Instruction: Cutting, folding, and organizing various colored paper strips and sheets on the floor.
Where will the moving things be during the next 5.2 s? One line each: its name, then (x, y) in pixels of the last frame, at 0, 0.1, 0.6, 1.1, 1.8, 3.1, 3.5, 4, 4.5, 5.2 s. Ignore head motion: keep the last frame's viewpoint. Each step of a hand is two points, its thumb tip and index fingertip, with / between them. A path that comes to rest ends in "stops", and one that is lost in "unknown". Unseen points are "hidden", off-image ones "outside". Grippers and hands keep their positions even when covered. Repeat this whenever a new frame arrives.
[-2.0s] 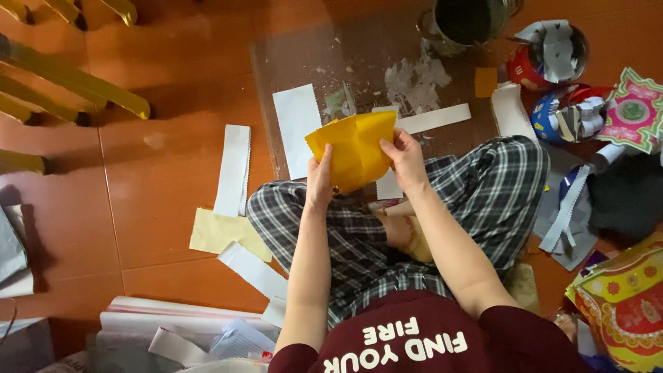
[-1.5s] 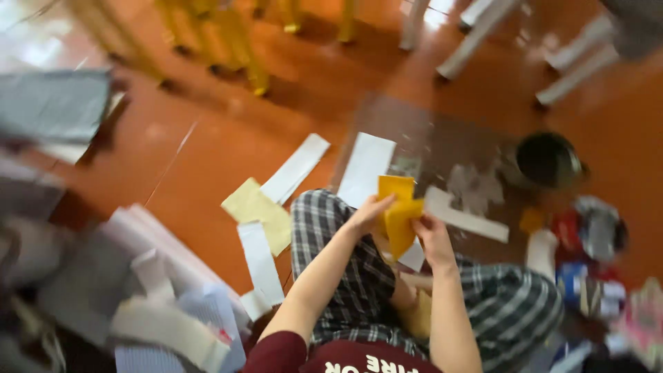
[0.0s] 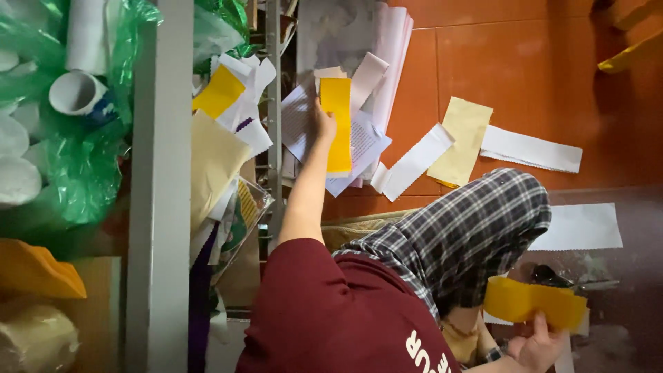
yellow zigzag-edged paper strip: (534, 304) (534, 302) (539, 299) (564, 307) (475, 275) (541, 328) (534, 320) (539, 317) (504, 322) (472, 322)
left hand: (330, 110)/(318, 90) (328, 111)/(320, 96) (351, 114)/(323, 89) (500, 224)/(518, 195) (525, 273)/(524, 275) (496, 275)/(508, 275) (497, 249)/(497, 243) (507, 257)/(509, 249) (455, 246)/(449, 252) (482, 337)/(474, 333)
right hand: (542, 314)/(554, 307) (544, 312)/(552, 307) (548, 312)/(555, 306) (573, 319)/(598, 317) (563, 314)/(570, 312) outside outside outside outside (544, 370)/(552, 351)

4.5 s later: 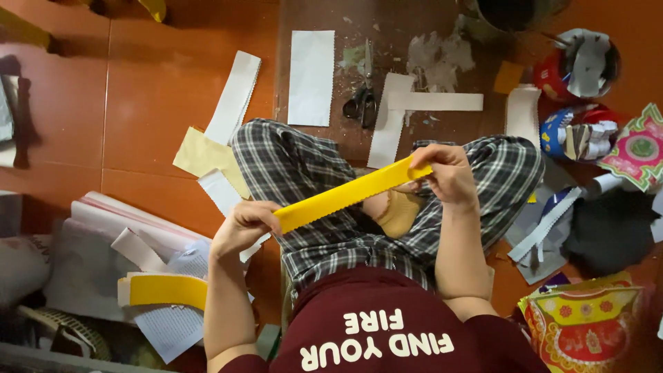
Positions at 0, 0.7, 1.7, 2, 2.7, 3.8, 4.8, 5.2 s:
yellow zigzag-edged paper strip: (352, 193) (353, 218) (354, 203) (354, 206) (361, 185) (364, 119) (314, 90) (320, 80)
black-handled scissors: (364, 95) (364, 95) (364, 95) (364, 95) (364, 95) (364, 95) (368, 98) (343, 115)
left hand: (277, 225)/(280, 234) (368, 211)/(369, 212) (353, 175)/(366, 183) (357, 181)/(365, 187) (361, 174)/(368, 180) (351, 168)/(341, 149) (303, 50)/(309, 62) (315, 50)/(320, 71)
right hand: (420, 169)/(416, 167) (402, 162)/(384, 152) (357, 174)/(361, 172) (359, 169)/(365, 169) (361, 148)/(361, 155) (356, 144)/(367, 144) (351, 101)/(372, 81) (329, 138)/(339, 95)

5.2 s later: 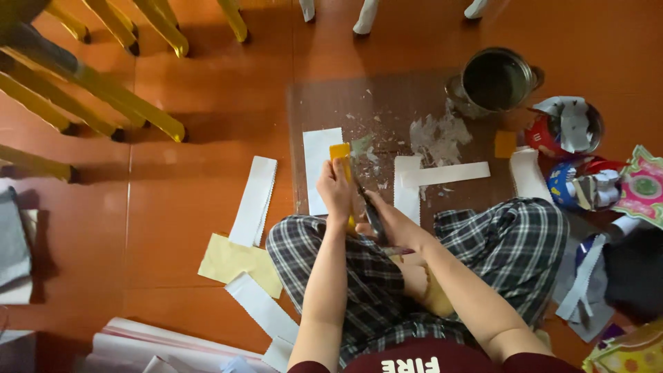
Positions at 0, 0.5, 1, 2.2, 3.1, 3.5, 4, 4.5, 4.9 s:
yellow zigzag-edged paper strip: (344, 181) (352, 183) (347, 178) (345, 162) (347, 164) (343, 169) (353, 162) (356, 164) (346, 174)
left hand: (337, 159)/(342, 173) (341, 161)/(347, 176) (335, 158)/(342, 176) (333, 164)/(344, 175) (336, 169)/(351, 183) (336, 162)/(347, 176) (338, 163)/(347, 179) (340, 163)/(349, 179) (322, 155)/(343, 164)
right hand: (362, 233)/(363, 192) (358, 217)/(361, 192) (358, 226)/(359, 200) (365, 234)/(369, 192) (359, 223)/(362, 197) (361, 233)/(365, 198) (360, 235)/(368, 198) (369, 248)/(371, 199) (369, 230)/(375, 201)

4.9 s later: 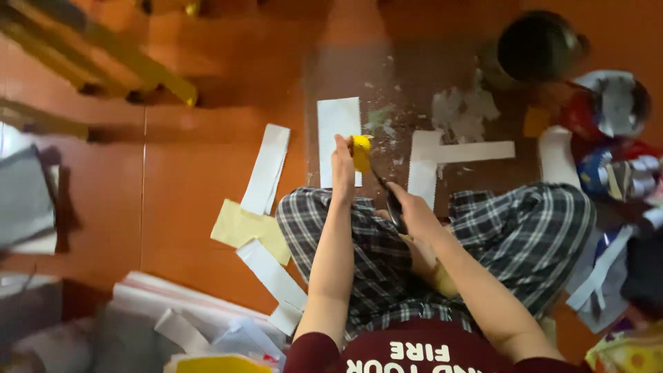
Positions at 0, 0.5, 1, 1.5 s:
yellow zigzag-edged paper strip: (360, 153) (235, 170) (195, 216) (195, 229)
black-handled scissors: (388, 197) (442, 205) (485, 180) (467, 169)
left hand: (337, 132)/(358, 142) (229, 182)/(225, 163) (198, 244)/(188, 240) (196, 212)/(193, 205)
right hand: (379, 214)/(388, 184) (432, 222)/(442, 194) (479, 192)/(490, 164) (464, 182)/(472, 163)

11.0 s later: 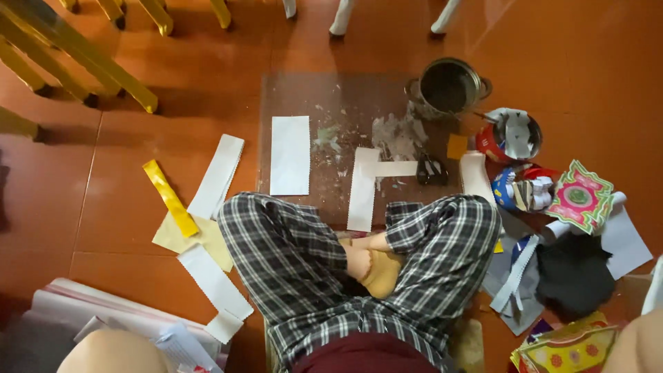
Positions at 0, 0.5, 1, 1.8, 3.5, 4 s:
white-backed yellow paper strips: (476, 178) (476, 178) (476, 178) (474, 192) (485, 193) (371, 221)
right hand: (588, 171)/(568, 161) outside (624, 269)/(613, 253) (495, 235)/(511, 229) (503, 233)/(503, 223) (383, 240)/(382, 222)

